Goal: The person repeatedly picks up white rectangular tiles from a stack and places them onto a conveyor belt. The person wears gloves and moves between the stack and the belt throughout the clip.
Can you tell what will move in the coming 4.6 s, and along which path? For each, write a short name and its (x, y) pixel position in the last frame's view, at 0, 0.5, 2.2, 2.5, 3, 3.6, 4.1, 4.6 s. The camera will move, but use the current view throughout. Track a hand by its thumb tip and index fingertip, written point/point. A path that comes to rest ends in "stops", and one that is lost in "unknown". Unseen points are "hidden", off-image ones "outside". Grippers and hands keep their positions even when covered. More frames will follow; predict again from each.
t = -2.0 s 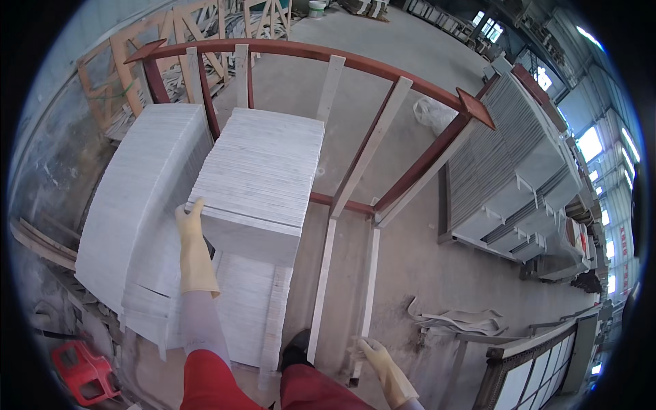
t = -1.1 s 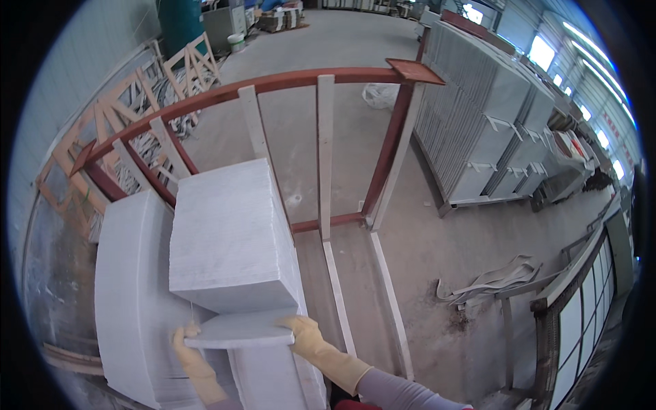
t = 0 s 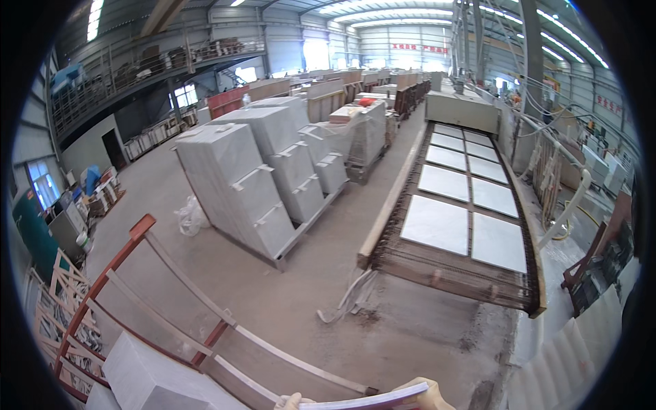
white marble tile: (364, 402) (445, 389) (499, 289) (492, 295) (485, 301) (488, 295) stops
white marble tile: (364, 397) (435, 386) (494, 289) hidden hidden hidden hidden hidden
left hand: (296, 395)/(297, 397) (393, 371)/(394, 377) (470, 257)/(472, 265) (464, 248)/(463, 255) (444, 319)/(446, 328) (441, 308)/(444, 318) (444, 313)/(448, 322) (446, 314)/(451, 324)
right hand: (405, 386)/(401, 385) (477, 381)/(474, 378) (526, 292)/(523, 283) (519, 285)/(517, 280) (518, 285)/(519, 279) (512, 321)/(503, 331) (515, 326)/(505, 334) (515, 325)/(505, 334)

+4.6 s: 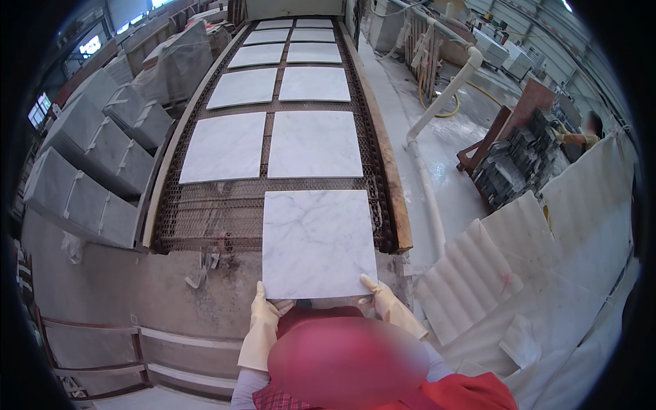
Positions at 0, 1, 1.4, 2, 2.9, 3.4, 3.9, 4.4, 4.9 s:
white marble tile: (319, 244) (318, 240) (318, 239) (316, 234) (302, 228) (236, 225) (206, 221) (212, 225) (212, 223)
white marble tile: hidden hidden hidden hidden (331, 299) (324, 226) stops
left hand: (258, 282)/(276, 285) (257, 281)/(275, 282) (258, 286)/(272, 280) (262, 280)/(286, 295) (295, 273)/(293, 264) (228, 277)/(225, 268) (193, 262)/(198, 258) (197, 264)/(202, 266) (209, 269)/(224, 272)
right hand: (365, 276)/(357, 283) (360, 274)/(356, 281) (361, 277)/(368, 286) (365, 272)/(377, 293) (362, 272)/(351, 284) (284, 277)/(280, 290) (238, 264)/(239, 277) (244, 276)/(235, 288) (283, 281)/(275, 284)

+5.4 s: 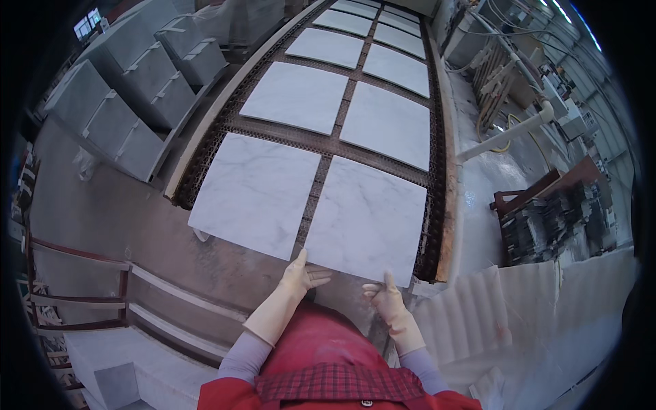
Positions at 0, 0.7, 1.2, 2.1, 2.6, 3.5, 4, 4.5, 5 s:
left hand: (304, 250)/(318, 256) (292, 255)/(307, 259) (237, 328)/(245, 326) (236, 365)/(239, 361) (222, 392)/(227, 391) (197, 401)/(203, 399) (143, 401)/(148, 401) (110, 404)/(119, 406) outside
right hand: (389, 273)/(368, 287) (383, 286)/(367, 290) (405, 329)/(399, 333) (361, 349)/(362, 347) (316, 346)/(317, 345) (286, 321)/(288, 320) (241, 338)/(243, 331) (146, 351)/(155, 345) (117, 375)/(107, 364)

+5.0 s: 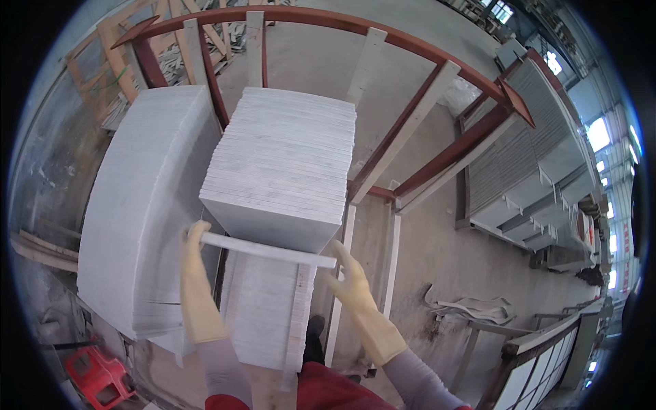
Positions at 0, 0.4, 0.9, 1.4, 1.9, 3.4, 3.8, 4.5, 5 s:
white marble tile: (268, 253) (259, 270) (334, 347) (403, 409) outside outside outside outside outside
white marble tile: (268, 248) (263, 263) (344, 347) outside outside outside hidden hidden hidden
left hand: (199, 223)/(204, 225) (190, 243)/(202, 253) (284, 315)/(288, 322) (420, 380)/(411, 388) outside outside (495, 399)/(487, 401) outside outside
right hand: (325, 274)/(338, 246) (310, 280)/(306, 267) (378, 365)/(380, 356) outside outside outside outside outside outside

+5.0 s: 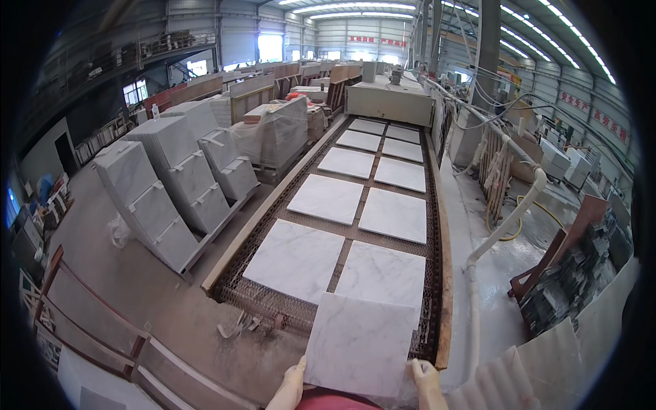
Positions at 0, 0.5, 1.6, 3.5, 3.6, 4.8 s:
white marble tile: (360, 345) (358, 339) (356, 362) (352, 363) (353, 363) (357, 359)
left hand: (305, 357)/(310, 366) (303, 351)/(309, 362) (299, 372)/(303, 382) (291, 365)/(293, 376) (292, 365)/(294, 377) (289, 378)/(304, 383)
right hand: (415, 360)/(412, 363) (389, 373)/(382, 378) (385, 396)/(377, 400) (375, 400)/(369, 405) (376, 400)/(369, 405) (386, 393)/(379, 398)

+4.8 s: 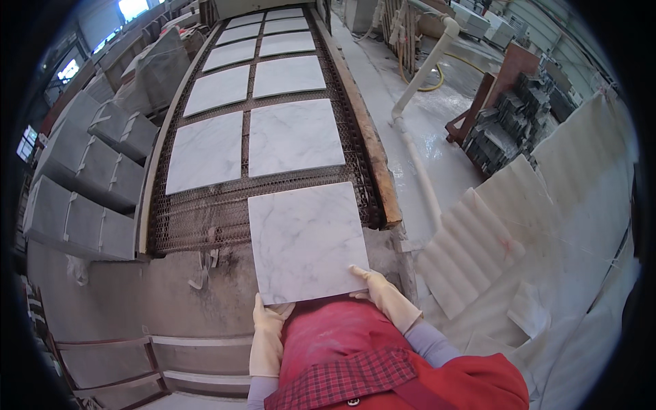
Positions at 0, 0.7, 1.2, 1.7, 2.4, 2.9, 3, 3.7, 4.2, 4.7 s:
white marble tile: (308, 243) (310, 240) (310, 234) (307, 233) (307, 230) (305, 229) (301, 229) (213, 230) (204, 234) (214, 235)
white marble tile: hidden hidden hidden hidden hidden hidden (330, 278) (318, 222) (315, 222) (315, 217)
left hand: (257, 294)/(275, 291) (260, 293)/(271, 283) (264, 287)/(274, 281) (266, 289)/(285, 284) (333, 301)/(329, 282) (315, 281)/(308, 262) (309, 282)/(307, 263) (204, 263)/(214, 254) (192, 265)/(202, 259) (205, 269)/(212, 268)
right hand: (353, 267)/(351, 275) (357, 261)/(356, 272) (358, 261)/(365, 276) (366, 258)/(369, 268) (364, 255)/(362, 267) (376, 251)/(372, 253) (366, 254)/(357, 255) (370, 251)/(365, 254) (371, 249)/(367, 253) (372, 244)/(369, 249)

